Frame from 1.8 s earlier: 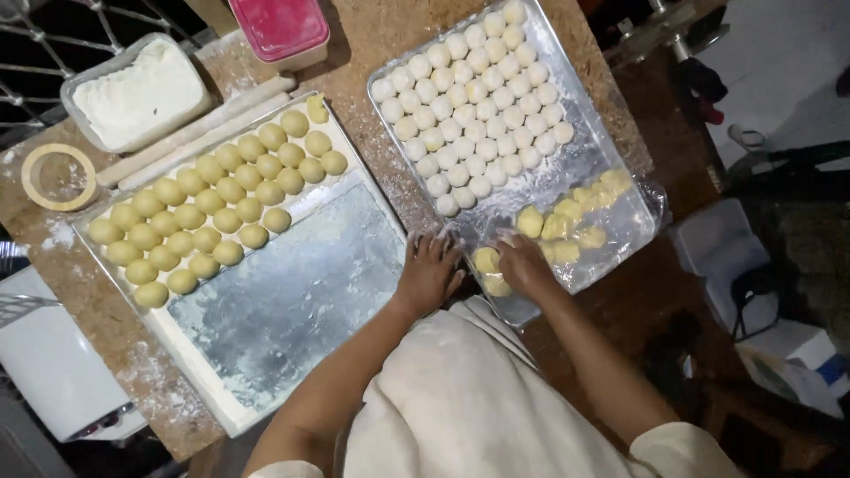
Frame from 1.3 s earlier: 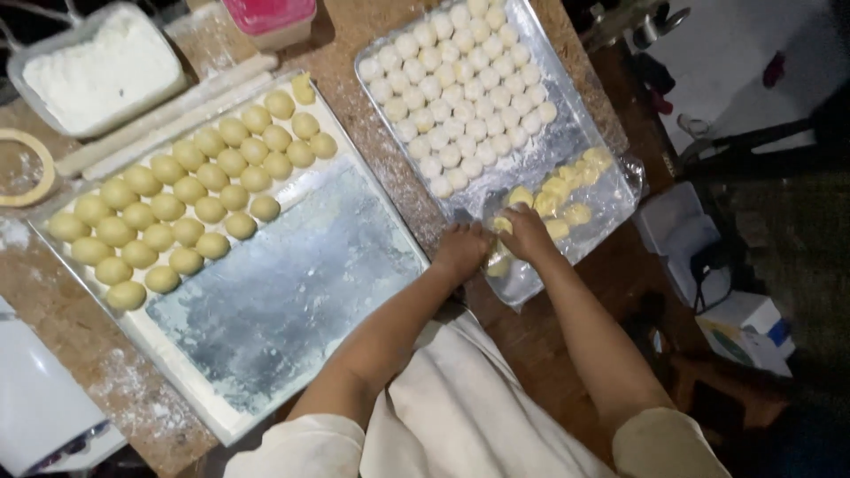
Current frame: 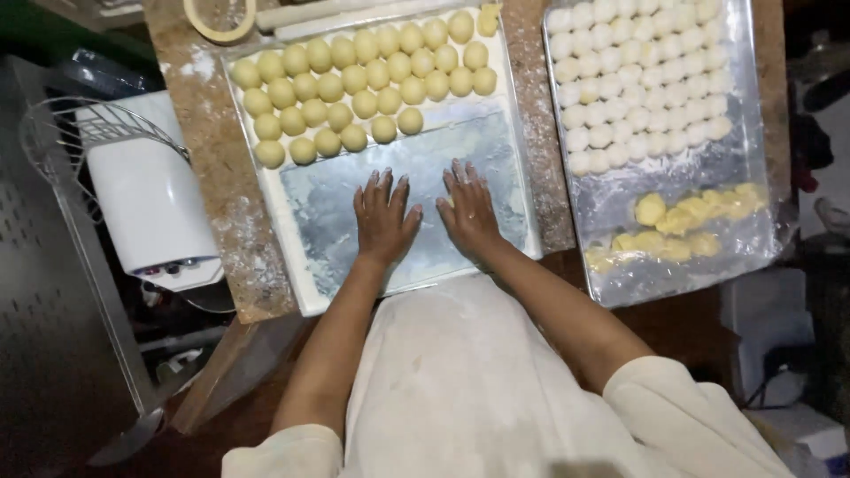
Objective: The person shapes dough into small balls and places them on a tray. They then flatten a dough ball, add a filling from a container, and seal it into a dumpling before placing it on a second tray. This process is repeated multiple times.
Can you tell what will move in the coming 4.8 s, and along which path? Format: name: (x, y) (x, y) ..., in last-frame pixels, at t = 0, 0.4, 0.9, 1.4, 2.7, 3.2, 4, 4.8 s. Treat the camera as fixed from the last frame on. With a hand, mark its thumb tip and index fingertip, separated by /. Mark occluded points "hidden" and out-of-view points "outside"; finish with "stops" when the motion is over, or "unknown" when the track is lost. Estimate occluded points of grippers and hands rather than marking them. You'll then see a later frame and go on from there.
left hand: (418, 205)/(405, 179) (408, 231)/(398, 198) (415, 222)/(403, 190) (409, 215)/(396, 184) (408, 204)/(405, 183) (398, 198)/(389, 176) (405, 216)/(402, 210) (401, 208)/(395, 213)
right hand: (438, 203)/(444, 175) (429, 213)/(426, 188) (425, 206)/(421, 181) (430, 200)/(428, 171) (433, 196)/(432, 166) (436, 185)/(431, 159) (425, 205)/(426, 200) (430, 198)/(434, 174)

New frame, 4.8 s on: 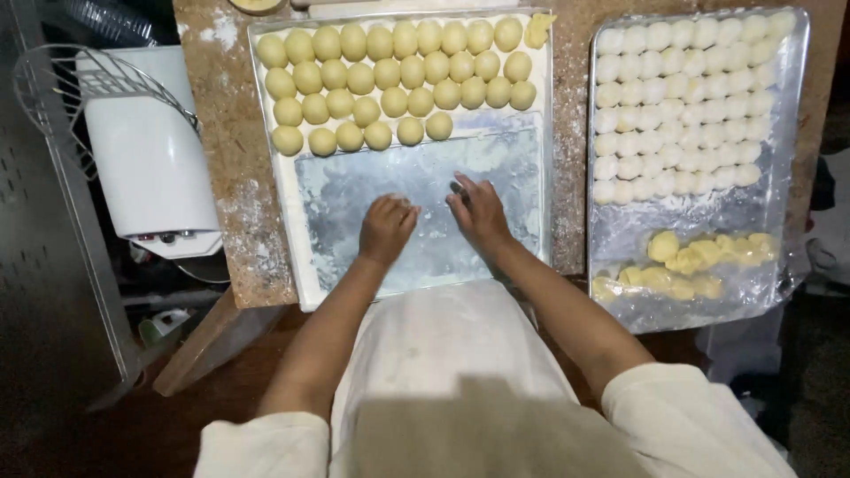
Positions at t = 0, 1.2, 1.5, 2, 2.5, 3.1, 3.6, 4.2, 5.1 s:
left hand: (419, 207)/(413, 211) (387, 185)/(380, 186) (393, 175)/(386, 179) (411, 235)/(406, 236) (417, 184)/(411, 184) (411, 211)/(406, 205) (489, 204)/(458, 137) (369, 206)/(367, 209) (383, 222)/(353, 185)
right hand: (450, 198)/(458, 175) (472, 186)/(477, 179) (458, 181)/(458, 169) (465, 227)/(463, 214) (450, 189)/(446, 175) (456, 207)/(478, 171) (464, 166)/(414, 145) (542, 208)/(562, 188) (480, 218)/(498, 196)

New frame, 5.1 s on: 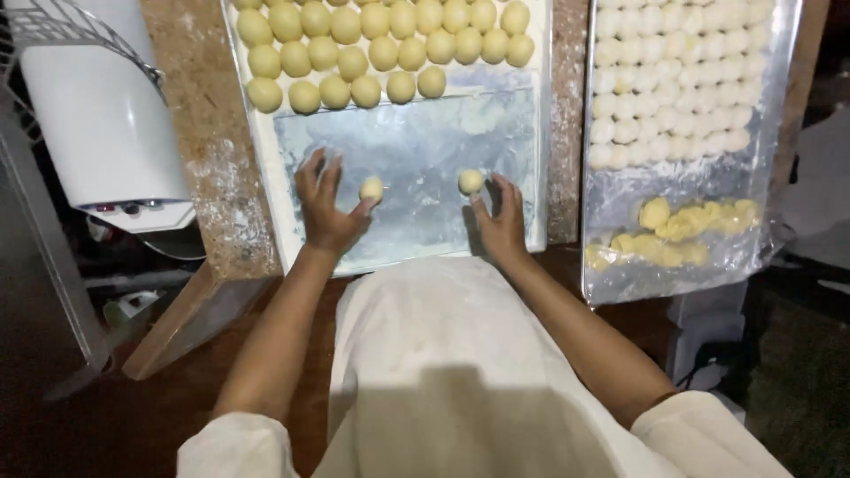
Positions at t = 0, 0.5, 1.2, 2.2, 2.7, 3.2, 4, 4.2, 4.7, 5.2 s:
small yellow dough ball: (470, 181) hidden hidden (445, 217) (428, 208) (418, 195) (420, 193) (423, 188) (444, 116) outside
left hand: (375, 197)/(342, 157) (322, 248)/(284, 222) (318, 277)/(286, 252) (465, 256)/(457, 195) (401, 180)/(418, 162) (415, 179)/(415, 168) (412, 173)/(433, 176) (420, 185)/(425, 169) (464, 129)/(453, 94) outside
right hand: (473, 194)/(491, 171) (411, 172)/(417, 167) (434, 235)/(437, 225) (452, 232)/(454, 224) (427, 206)/(428, 188) (424, 207)/(425, 184) (444, 204)/(436, 197) (446, 195)/(442, 186) (467, 110)/(498, 90) (513, 90)/(544, 71)

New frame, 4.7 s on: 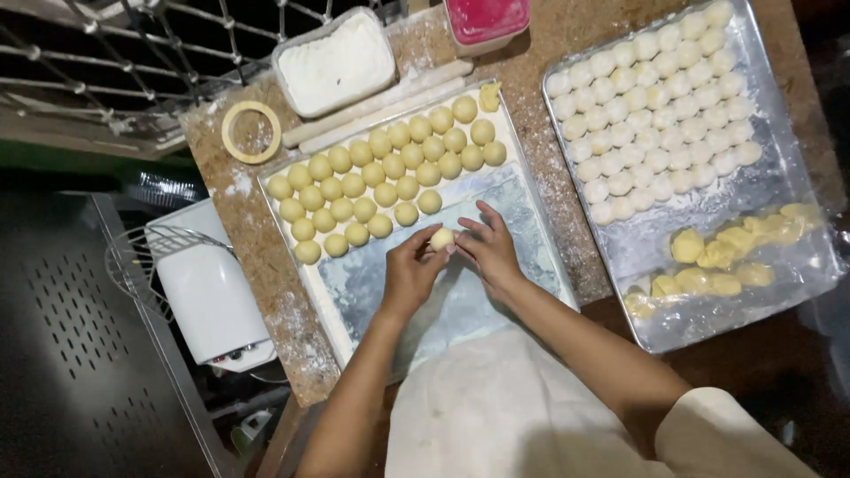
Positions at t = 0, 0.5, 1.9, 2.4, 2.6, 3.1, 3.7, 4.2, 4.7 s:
small yellow dough ball: (442, 239) (366, 44) (356, 54) (486, 118) (551, 150) (638, 242) (616, 239) stops
small yellow dough ball: (404, 301) (404, 301) (404, 301) (404, 301) (404, 301) (404, 301) (404, 301) (406, 292) (447, 286)
left hand: (455, 252)/(441, 226) (377, 49)/(358, 37) (377, 68)/(361, 53) (346, 39)/(339, 44) (548, 144)/(559, 130) (600, 282)/(614, 268) (420, 317)/(398, 289) (405, 302)/(405, 290) (434, 294)/(460, 299)
right hand: (455, 235)/(481, 205) (492, 202)/(518, 174) (539, 206)/(564, 178) (581, 236)/(601, 212) (619, 241)/(634, 223) (641, 255)/(668, 239) (609, 245)/(632, 222) (563, 273)/(555, 264) (509, 307)/(497, 302)

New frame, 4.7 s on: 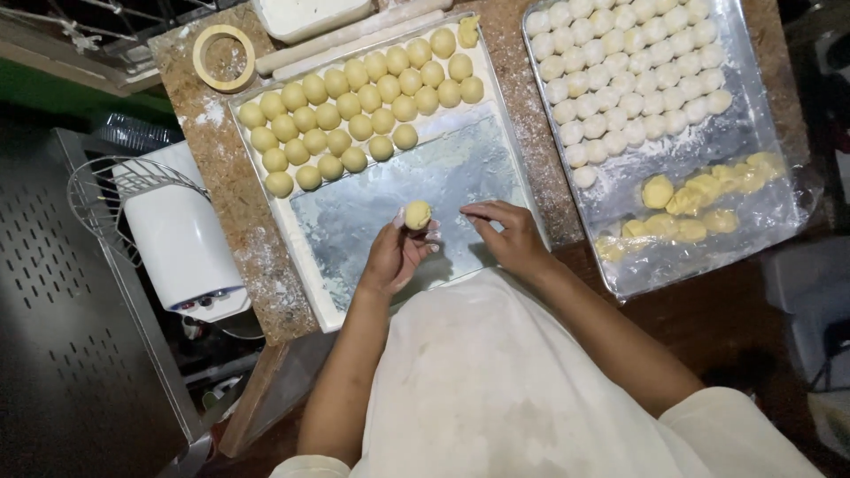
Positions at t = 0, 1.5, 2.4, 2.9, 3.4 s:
small yellow dough ball: (417, 215) (399, 231) (397, 215) (391, 211) (398, 222)
left hand: (402, 212)/(427, 218) (367, 198)/(400, 185) (388, 200)/(396, 193) (398, 195)/(396, 183) (373, 191)/(394, 189)
right hand: (473, 218)/(462, 211) (395, 235)/(393, 229) (402, 217)/(397, 209) (405, 223)/(404, 209) (400, 226)/(397, 213)

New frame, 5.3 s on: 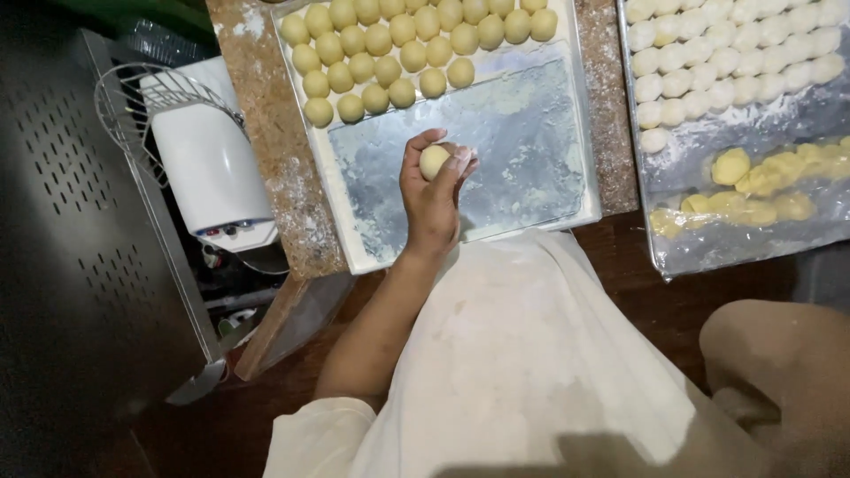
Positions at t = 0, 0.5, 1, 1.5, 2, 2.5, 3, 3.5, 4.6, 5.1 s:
small yellow dough ball: (434, 162) (418, 160) (498, 187) (465, 197) (464, 187) (462, 181) (479, 167) (517, 169) outside outside
left hand: (455, 151)/(441, 139) (394, 139)/(433, 136) (478, 160)/(520, 160) (444, 174)/(479, 156) (450, 165)/(482, 153) (443, 163)/(482, 149) (468, 166)/(482, 144) (530, 175)/(523, 150) (422, 141)/(388, 122) (414, 147)/(384, 127)

